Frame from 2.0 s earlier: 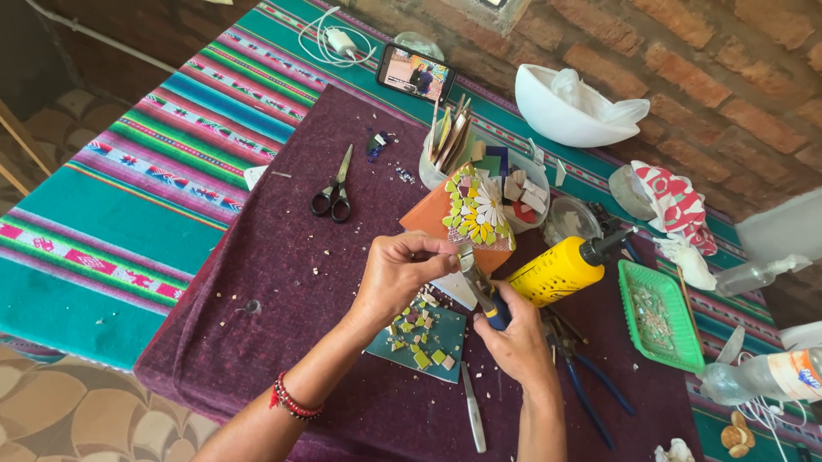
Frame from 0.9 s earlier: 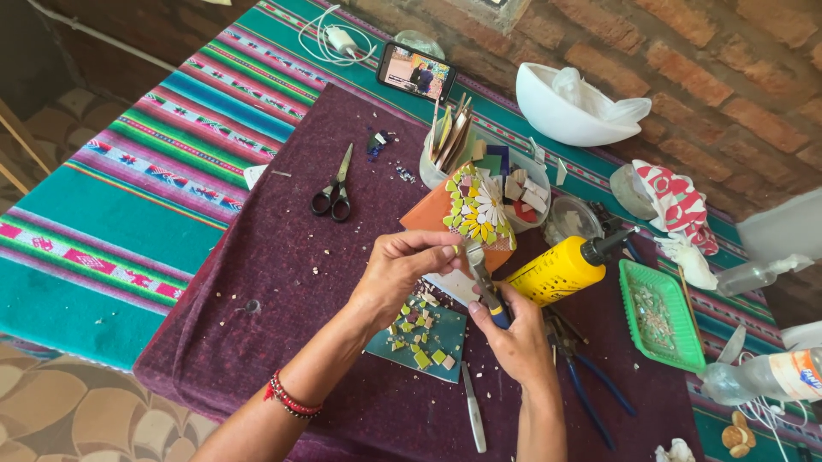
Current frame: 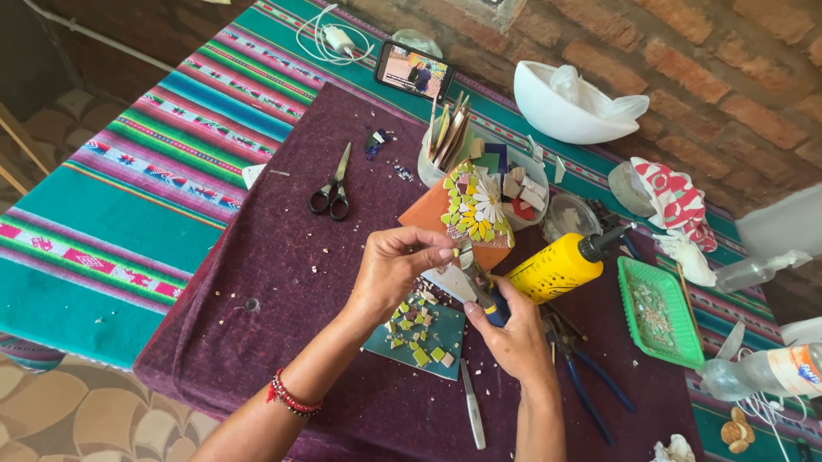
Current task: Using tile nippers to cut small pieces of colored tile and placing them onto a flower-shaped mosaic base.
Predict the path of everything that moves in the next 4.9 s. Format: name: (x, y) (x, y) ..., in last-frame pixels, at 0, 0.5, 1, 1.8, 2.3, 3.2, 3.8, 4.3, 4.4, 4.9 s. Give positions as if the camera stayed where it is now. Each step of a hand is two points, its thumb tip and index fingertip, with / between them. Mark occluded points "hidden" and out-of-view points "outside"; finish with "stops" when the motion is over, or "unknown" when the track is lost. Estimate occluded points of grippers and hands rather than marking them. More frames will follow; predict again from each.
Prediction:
right hand: (467, 302)/(472, 281) (467, 304)/(466, 286) (465, 307)/(464, 294) (465, 308)/(463, 295) (465, 309)/(467, 304) (465, 302)/(467, 287) (464, 304)/(467, 283) (466, 307)/(466, 291) (466, 309)/(465, 294) (471, 316)/(465, 304)

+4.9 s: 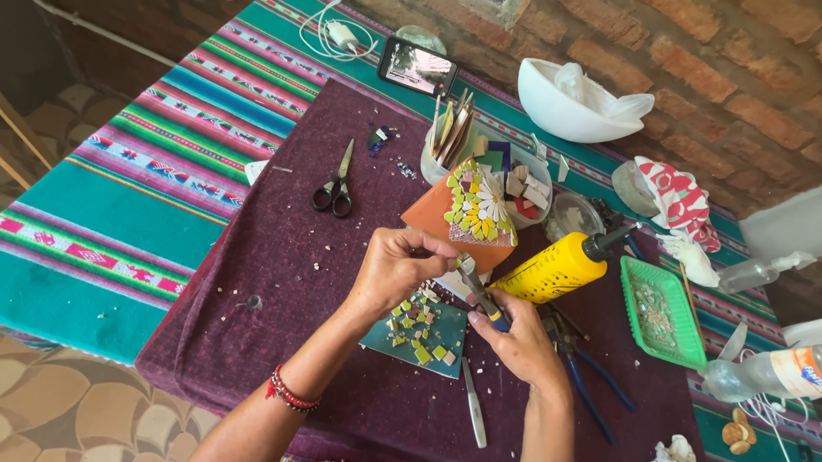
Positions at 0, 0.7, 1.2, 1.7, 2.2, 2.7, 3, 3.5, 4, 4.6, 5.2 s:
blue-handled tile nippers: (484, 298) (482, 298) (481, 298) (482, 301) (493, 293) (504, 283) (503, 281) (490, 280) (481, 270) (505, 248) (492, 266)
small lime-green tile piece: (460, 261) (459, 259) (457, 259) (457, 264) (454, 248) (457, 239) (461, 252) (498, 309) (487, 260) (454, 223) (440, 225)
left hand: (456, 261)/(457, 252) (456, 260)/(456, 250) (452, 261)/(455, 251) (455, 265)/(454, 256) (453, 251)/(453, 234) (453, 249)/(454, 233) (459, 266)/(460, 230) (490, 304)/(496, 296) (480, 261)/(481, 257) (448, 229)/(446, 225) (434, 227)/(437, 216)
right hand: (473, 314)/(467, 302) (468, 312)/(462, 301) (465, 311)/(460, 307) (467, 316)/(461, 315) (474, 307)/(467, 300) (498, 293)/(480, 297) (493, 300)/(479, 282) (465, 293)/(489, 275) (506, 332)/(450, 298) (482, 290)/(473, 288) (491, 297)/(493, 301)

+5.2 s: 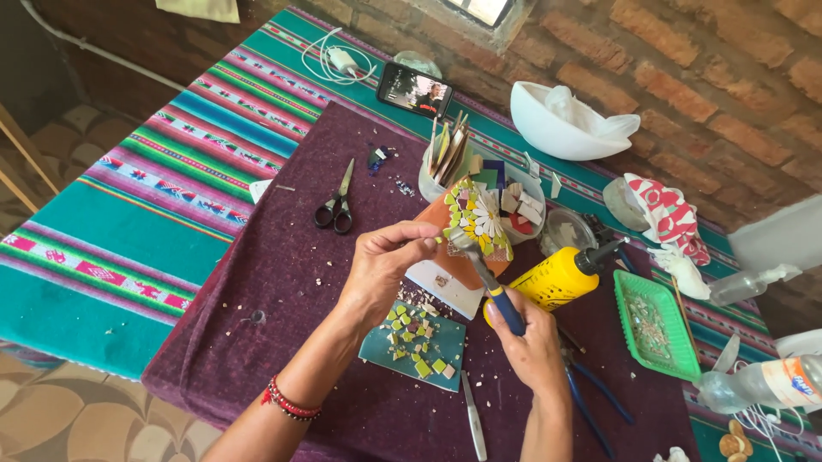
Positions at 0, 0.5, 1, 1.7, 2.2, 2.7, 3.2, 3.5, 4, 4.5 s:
blue-handled tile nippers: (489, 280) (485, 287) (484, 292) (484, 291) (488, 289) (512, 279) (504, 280) (504, 280) (489, 286) (487, 287)
right hand: (489, 309)/(491, 313) (489, 318)/(495, 294) (488, 320)/(496, 293) (489, 320)/(496, 293) (493, 318)/(499, 298) (507, 307)/(500, 306) (502, 308)/(497, 307) (501, 309)/(496, 306) (491, 314)/(495, 295) (491, 317)/(501, 290)

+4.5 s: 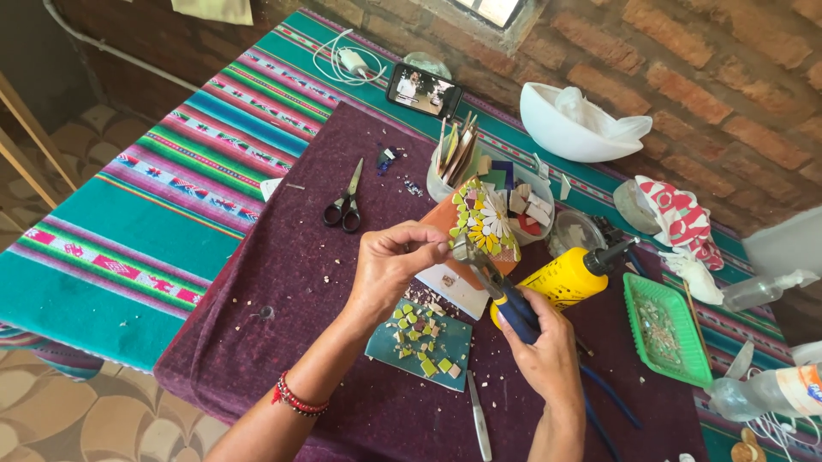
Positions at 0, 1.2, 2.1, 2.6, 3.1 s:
right hand: (499, 318)/(510, 291) (499, 320)/(504, 299) (498, 317)/(499, 328) (502, 314)/(505, 326) (497, 320)/(505, 298)

